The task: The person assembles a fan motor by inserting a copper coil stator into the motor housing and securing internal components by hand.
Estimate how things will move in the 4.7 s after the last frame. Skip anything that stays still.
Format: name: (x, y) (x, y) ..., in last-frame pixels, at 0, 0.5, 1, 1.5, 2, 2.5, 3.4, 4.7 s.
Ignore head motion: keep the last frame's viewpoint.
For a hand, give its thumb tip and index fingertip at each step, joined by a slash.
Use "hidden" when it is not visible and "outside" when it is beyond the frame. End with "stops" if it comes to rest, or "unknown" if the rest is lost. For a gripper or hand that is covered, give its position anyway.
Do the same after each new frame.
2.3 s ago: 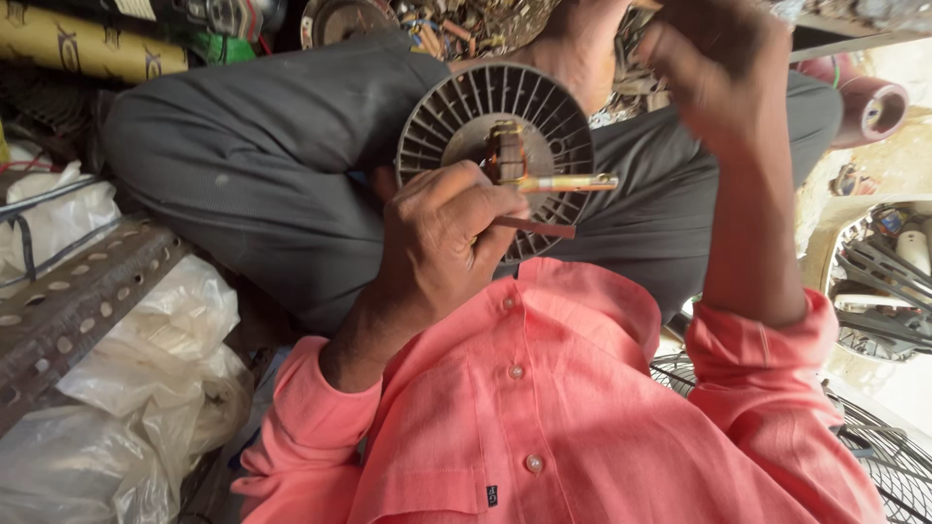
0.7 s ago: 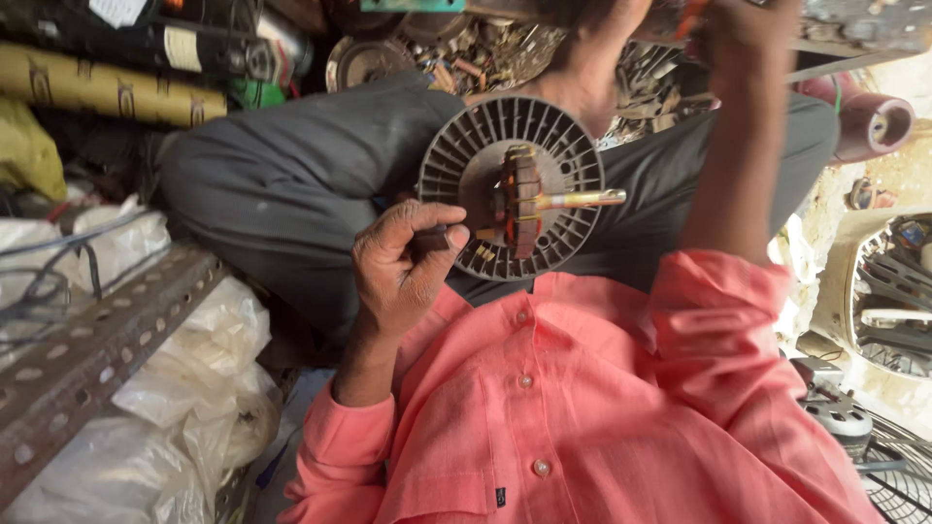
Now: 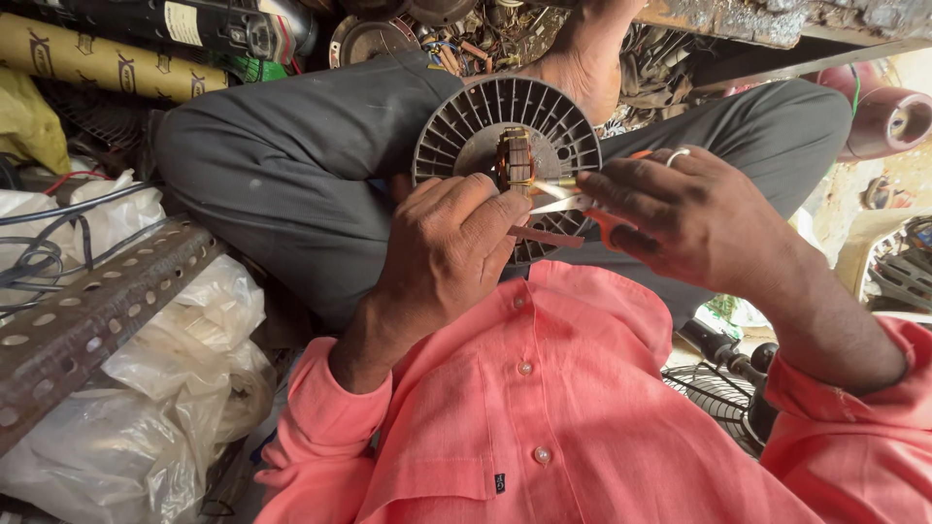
flat brown strip tool: (539, 236) (546, 235) (545, 239) (428, 202) (496, 238) stops
orange-handled scissors: (590, 202) (569, 199) (561, 202) (603, 156) (566, 190) (569, 198) (562, 200) (579, 156)
left hand: (516, 225)/(523, 200) (516, 224)/(525, 201) (513, 217)/(526, 199) (434, 200)/(432, 193) (512, 241)/(492, 191) (501, 233)/(487, 192) (504, 232)/(493, 195) (514, 235)/(489, 190)
right hand: (610, 237)/(583, 185) (621, 227)/(573, 176) (613, 229)/(561, 182) (627, 185)/(594, 142) (593, 228)/(557, 183) (600, 230)/(559, 184) (592, 234)/(550, 184) (603, 176)/(575, 143)

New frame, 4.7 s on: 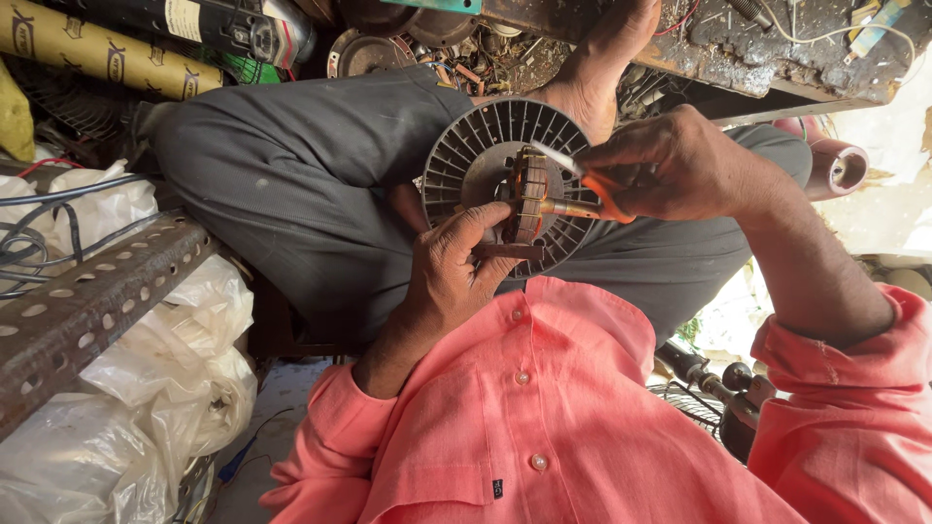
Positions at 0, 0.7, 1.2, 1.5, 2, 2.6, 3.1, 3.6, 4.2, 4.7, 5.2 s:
copper coil stator with shaft: (529, 198) (530, 202) (531, 198) (531, 198) (544, 197) (545, 189) (546, 185) (548, 191) stops
flat brown strip tool: (508, 250) (508, 252) (498, 207) (554, 203) (553, 215) (539, 197) (541, 194) (527, 191) (511, 187) (519, 185) (524, 189)
orange-handled scissors: (585, 178) (616, 82) hidden hidden hidden hidden hidden hidden hidden hidden hidden
left hand: (522, 249)/(502, 203) (519, 250)/(503, 203) (473, 212)/(476, 207) (505, 200)/(507, 195) (514, 198)/(528, 189) (515, 198)/(527, 179) (510, 193)/(526, 177) (514, 216)/(522, 192) (498, 192)/(504, 188) (527, 201)/(526, 197) (525, 197)/(520, 202)
right hand: (607, 198)/(583, 165) (645, 132)/(625, 101) unknown

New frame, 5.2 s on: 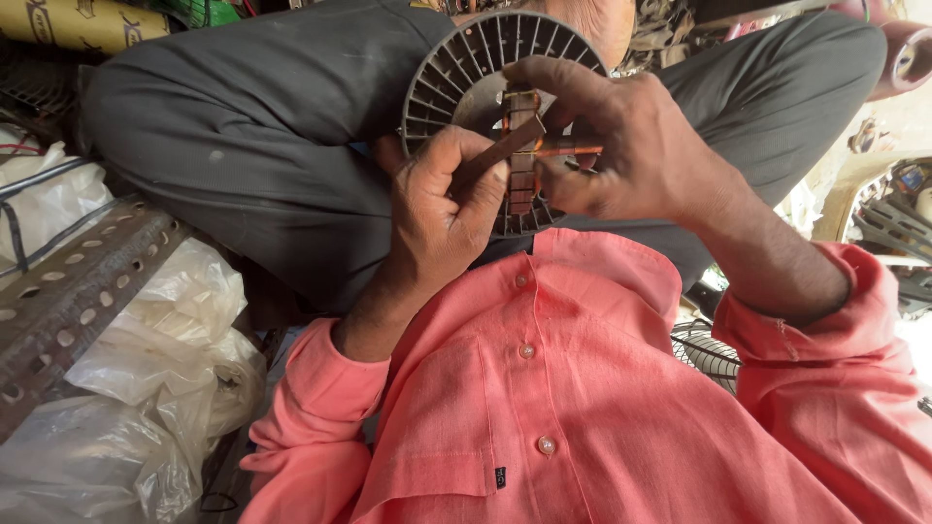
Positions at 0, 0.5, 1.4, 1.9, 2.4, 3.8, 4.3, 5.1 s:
flat brown strip tool: (499, 151) (523, 150) (506, 139) (495, 131) (540, 169) (508, 139) (487, 148) (479, 143)
left hand: (502, 161)/(497, 168) (485, 151)/(490, 144) (500, 155)/(513, 139) (445, 147)/(445, 144) (507, 150)/(510, 150) (471, 152)/(468, 148) (509, 177)/(495, 148) (461, 162)/(460, 147)
right hand: (555, 166)/(524, 72) (561, 176)/(530, 72) (556, 149)/(525, 64) (582, 140)/(528, 77) (573, 166)/(530, 77) (574, 137)/(522, 65) (549, 182)/(536, 88) (539, 173)/(524, 84)

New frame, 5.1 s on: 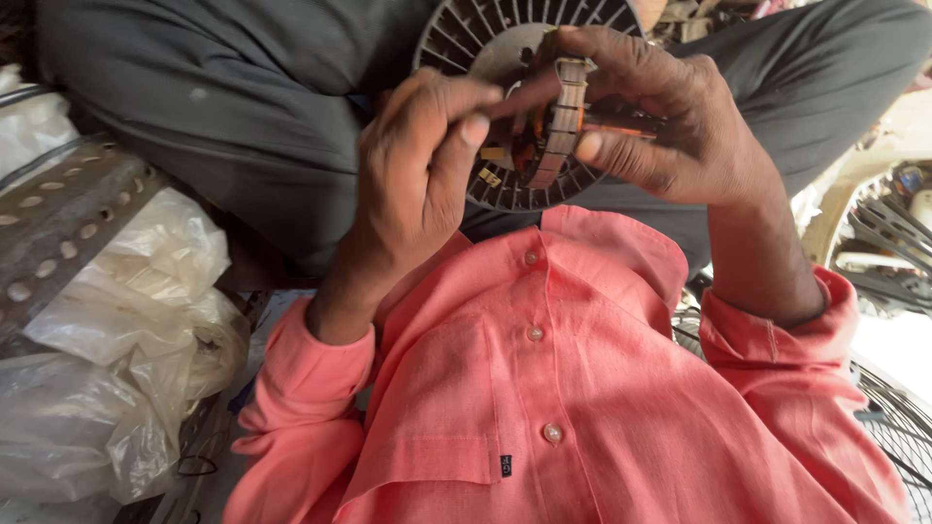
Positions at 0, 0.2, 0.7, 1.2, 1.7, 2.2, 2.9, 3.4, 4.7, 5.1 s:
copper coil stator with shaft: (559, 124) (573, 113) (561, 118) (600, 109) (535, 133) (567, 111) (544, 110) (536, 116) (543, 116) (540, 102)
flat brown strip tool: (518, 99) (553, 155) (549, 154) hidden hidden hidden (536, 132) hidden (553, 122) (544, 106)
left hand: (495, 120)/(496, 102) (519, 164)/(526, 134) (517, 154)/(526, 122) (539, 153)/(559, 125) (458, 136)/(465, 121) (484, 125)/(483, 104) (493, 137)/(508, 106) (483, 146)/(498, 112) (519, 110)/(504, 105) (507, 100)/(497, 110)
right hand: (582, 140)/(575, 33) (632, 127)/(588, 24) (583, 163)/(575, 30) (604, 154)/(592, 42) (540, 169)/(527, 44) (576, 156)/(567, 23) (572, 142)/(575, 12) (561, 136)/(555, 10) (601, 127)/(554, 19) (571, 110)/(553, 10)

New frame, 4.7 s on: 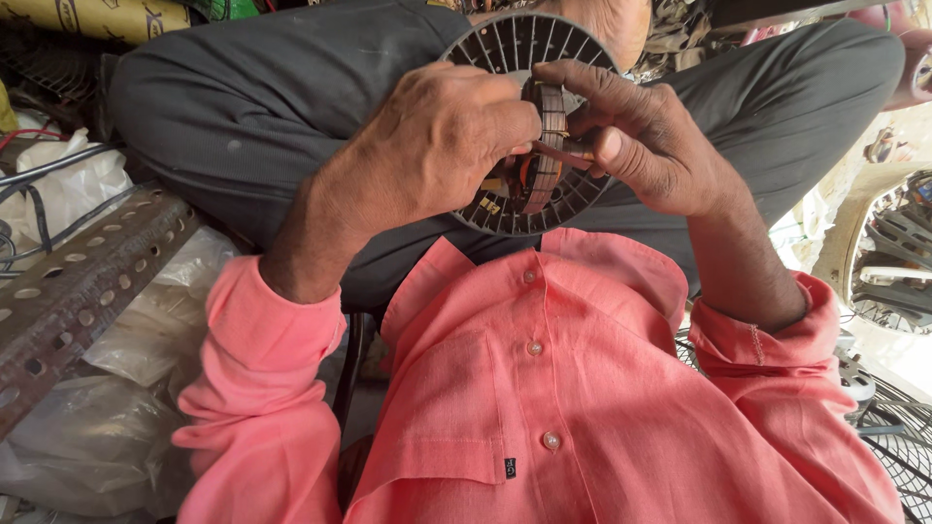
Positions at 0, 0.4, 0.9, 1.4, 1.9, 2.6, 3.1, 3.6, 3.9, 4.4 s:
flat brown strip tool: (553, 151) (544, 138) (540, 140) (536, 142) (511, 122) (513, 145) (555, 144) (549, 167) (539, 149) (528, 135)
left hand: (523, 142)/(510, 139) (513, 135)/(504, 144) (511, 147)/(508, 151) (500, 148)/(506, 128) (525, 133)/(519, 134) (538, 154)/(519, 145) (524, 137)/(517, 131) (519, 159)/(514, 158) (515, 156)/(520, 139) (507, 157)/(519, 128)
right hand: (594, 154)/(551, 67) (569, 141)/(550, 59) (570, 134)/(550, 61) (582, 131)/(549, 59) (573, 148)/(549, 61) (581, 166)/(563, 65) (570, 168)/(552, 66) (575, 164)/(547, 73) (567, 164)/(548, 66) (569, 150)/(551, 71)

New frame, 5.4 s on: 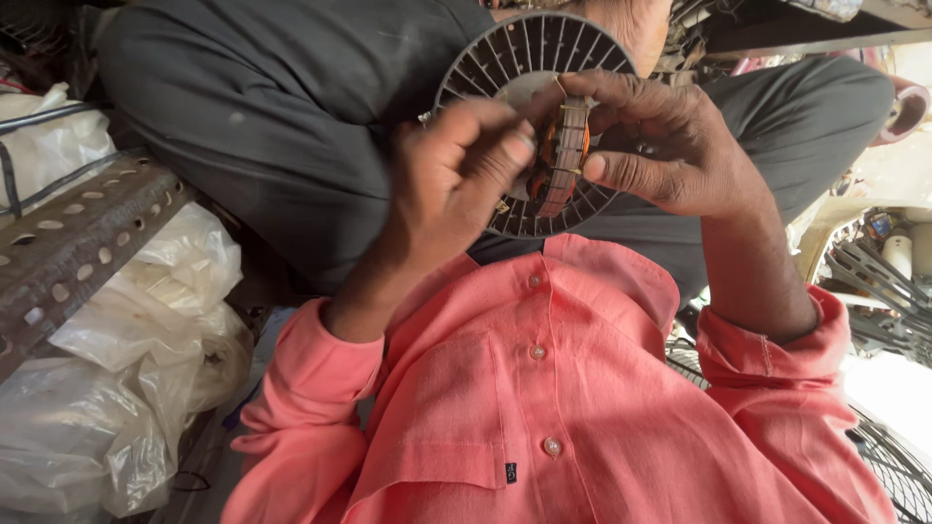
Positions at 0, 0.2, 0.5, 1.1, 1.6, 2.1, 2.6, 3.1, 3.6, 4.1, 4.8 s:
flat brown strip tool: (530, 116) (528, 133) (565, 165) (522, 124) (484, 87) (524, 134) (531, 119) (517, 123) (534, 135) (583, 175) (572, 153)
left hand: (517, 140)/(517, 127) (539, 148)/(535, 136) (533, 162)/(520, 167) (520, 165)/(531, 145) (504, 141)/(502, 131) (537, 155)/(540, 145) (540, 158)/(538, 153) (531, 158)/(527, 155) (529, 171)/(535, 143) (542, 157)/(540, 160) (542, 152)/(556, 131)
right hand: (594, 171)/(570, 81) (591, 170)/(569, 82) (602, 145)/(569, 80) (583, 167)/(563, 89) (601, 170)/(564, 86) (575, 168)/(568, 76) (586, 182)/(573, 70) (573, 176)/(568, 74) (579, 202)/(579, 67) (595, 172)/(571, 80) (608, 154)/(579, 79)

